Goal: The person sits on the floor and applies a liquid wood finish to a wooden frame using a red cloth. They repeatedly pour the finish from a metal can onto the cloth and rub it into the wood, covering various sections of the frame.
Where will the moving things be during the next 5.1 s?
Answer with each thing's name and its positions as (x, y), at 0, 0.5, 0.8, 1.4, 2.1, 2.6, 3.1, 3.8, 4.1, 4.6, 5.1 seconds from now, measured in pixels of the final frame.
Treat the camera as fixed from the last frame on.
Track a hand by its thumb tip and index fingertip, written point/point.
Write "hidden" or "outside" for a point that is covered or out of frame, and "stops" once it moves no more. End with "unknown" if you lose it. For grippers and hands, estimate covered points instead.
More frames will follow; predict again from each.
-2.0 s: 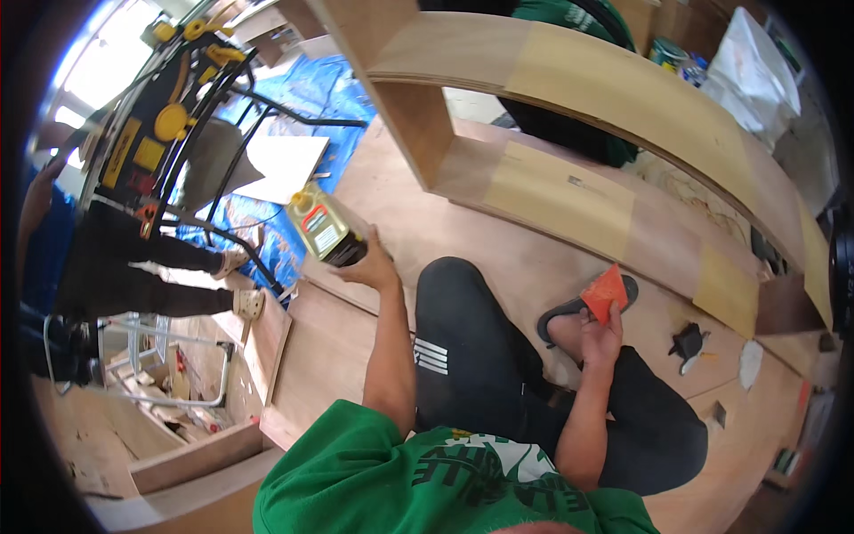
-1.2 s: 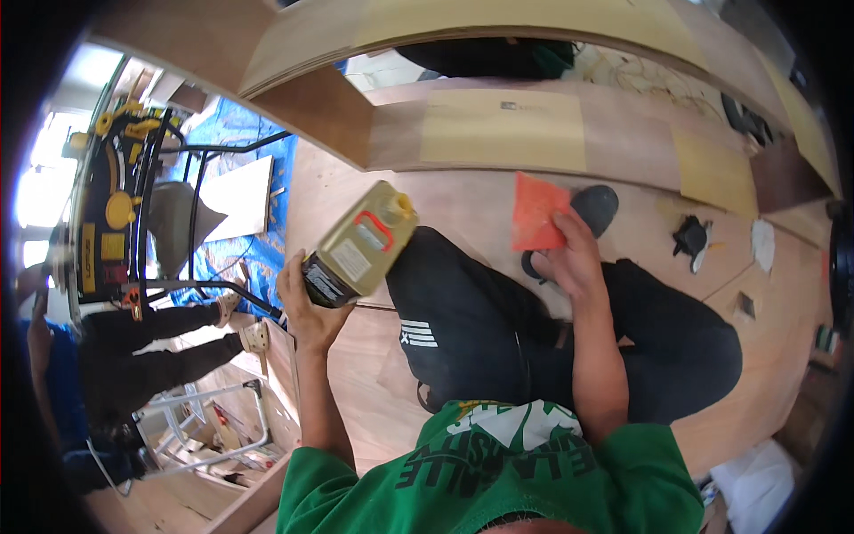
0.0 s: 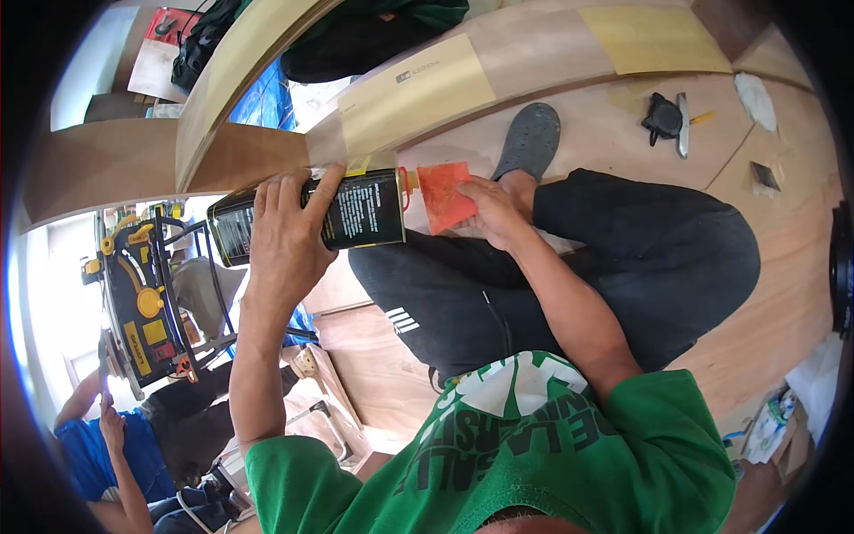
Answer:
rectangular metal can with black label: (314, 215) (323, 209) (326, 205) (316, 212) (319, 206) (318, 199) (318, 197) (315, 191) (325, 192) (321, 193) (319, 201)
left hand: (319, 229)/(340, 164) (328, 224)/(360, 160) (333, 219)/(363, 160) (327, 214)/(356, 164) (324, 220)/(360, 160) (323, 213)/(364, 154) (325, 208)/(368, 151) (319, 205)/(365, 146) (324, 206)/(368, 148) (323, 215)/(362, 149) (318, 223)/(347, 155)

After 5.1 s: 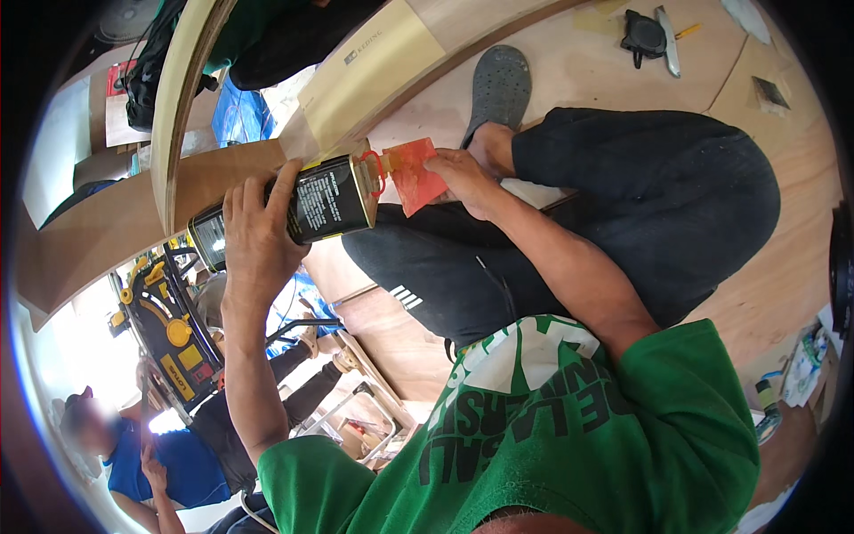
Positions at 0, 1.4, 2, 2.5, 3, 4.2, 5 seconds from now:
rectangular metal can with black label: (286, 210) (258, 237) (274, 290) (285, 265) stops
flat red square applicator: (415, 175) (347, 182) (56, 219) (99, 260) (106, 244) (49, 267) (80, 272)
left hand: (293, 229)/(298, 160) (324, 239)/(264, 226) (309, 274)/(301, 307) (341, 252)/(318, 277) (339, 260)/(325, 276) (378, 193)/(373, 196) (378, 192)/(375, 194)
right hand: (425, 162)/(414, 167) (350, 168)/(351, 165) (65, 221)/(68, 208) (121, 265)/(99, 262) (113, 236)/(108, 233) (49, 242)/(42, 259) (82, 256)/(77, 258)

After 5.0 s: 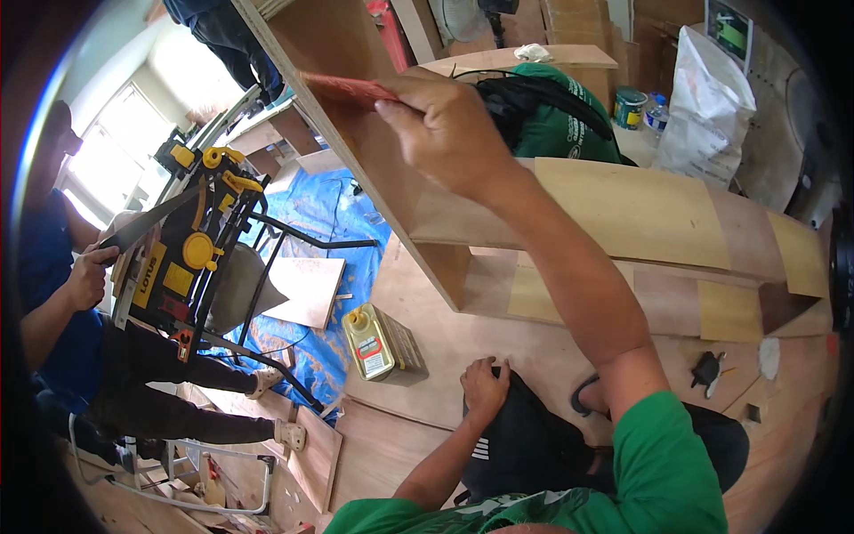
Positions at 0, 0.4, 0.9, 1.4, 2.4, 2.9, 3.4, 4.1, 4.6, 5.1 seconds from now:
flat red square applicator: (350, 91) (319, 21) (351, 16) (327, 63) (373, 10) (367, 16) (389, 58) (376, 18) (413, 60) (438, 104)
right hand: (389, 98)/(374, 83) (366, 28)/(339, 2) (392, 34)/(362, 12) (382, 85)/(347, 65) (403, 22)/(376, 13) (407, 31)/(383, 21) (415, 74)/(403, 55) (411, 36)/(379, 21) (431, 88)/(421, 69) (440, 107)/(433, 100)

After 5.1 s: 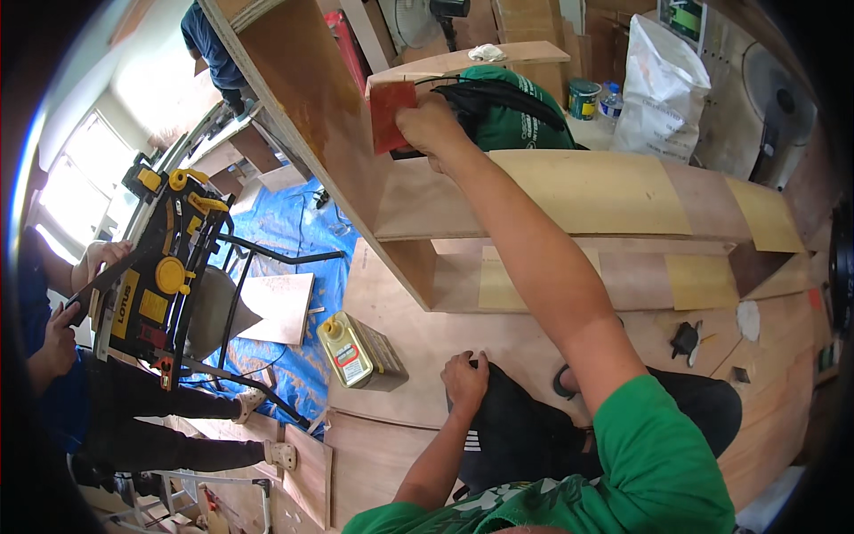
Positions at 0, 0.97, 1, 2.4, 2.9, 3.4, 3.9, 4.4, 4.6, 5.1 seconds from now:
flat red square applicator: (391, 115) (309, 155) (311, 162) (377, 116) (298, 237) (393, 118) (384, 126) (393, 121) (384, 128) (381, 127)
right hand: (393, 118)/(386, 112) (333, 165)/(322, 151) (335, 174)/(323, 159) (387, 121)/(379, 114) (335, 231)/(321, 214) (402, 127)/(397, 114) (390, 140)/(385, 125) (403, 128)/(399, 120) (395, 135)/(391, 123) (394, 138)/(387, 124)

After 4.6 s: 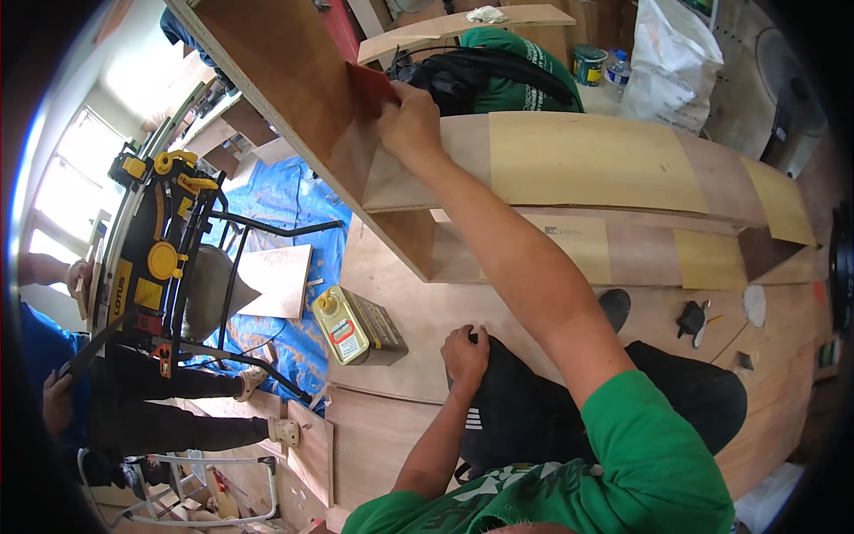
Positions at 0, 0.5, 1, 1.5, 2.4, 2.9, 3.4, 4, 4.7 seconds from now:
flat red square applicator: (372, 91) (369, 90) (361, 113) (377, 162) (389, 115) (388, 128) (368, 114) (389, 139) (389, 149)
right hand: (384, 98)/(379, 86) (382, 100)/(376, 87) (376, 128)/(371, 115) (390, 177)/(385, 169) (380, 113)/(381, 120) (378, 120)/(385, 132) (370, 107)/(374, 120) (385, 124)/(387, 139) (396, 131)/(387, 146)

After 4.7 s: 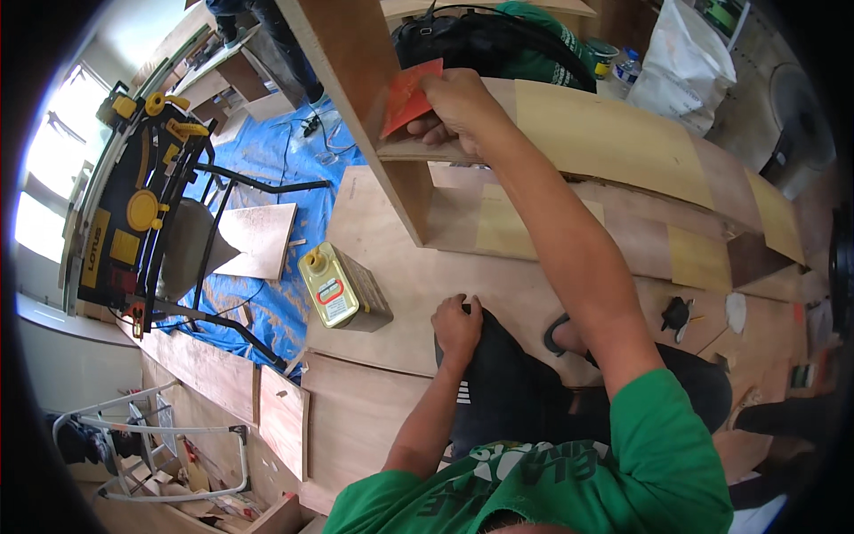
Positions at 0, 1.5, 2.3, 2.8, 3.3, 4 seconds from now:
flat red square applicator: (410, 97) (344, 129) (404, 108) (400, 74) (399, 70) (397, 63)
right hand: (421, 79)/(407, 95) (347, 174)/(363, 177) (395, 105)/(383, 114) (410, 70)/(392, 80) (375, 101)/(376, 109) (406, 89)/(408, 93)

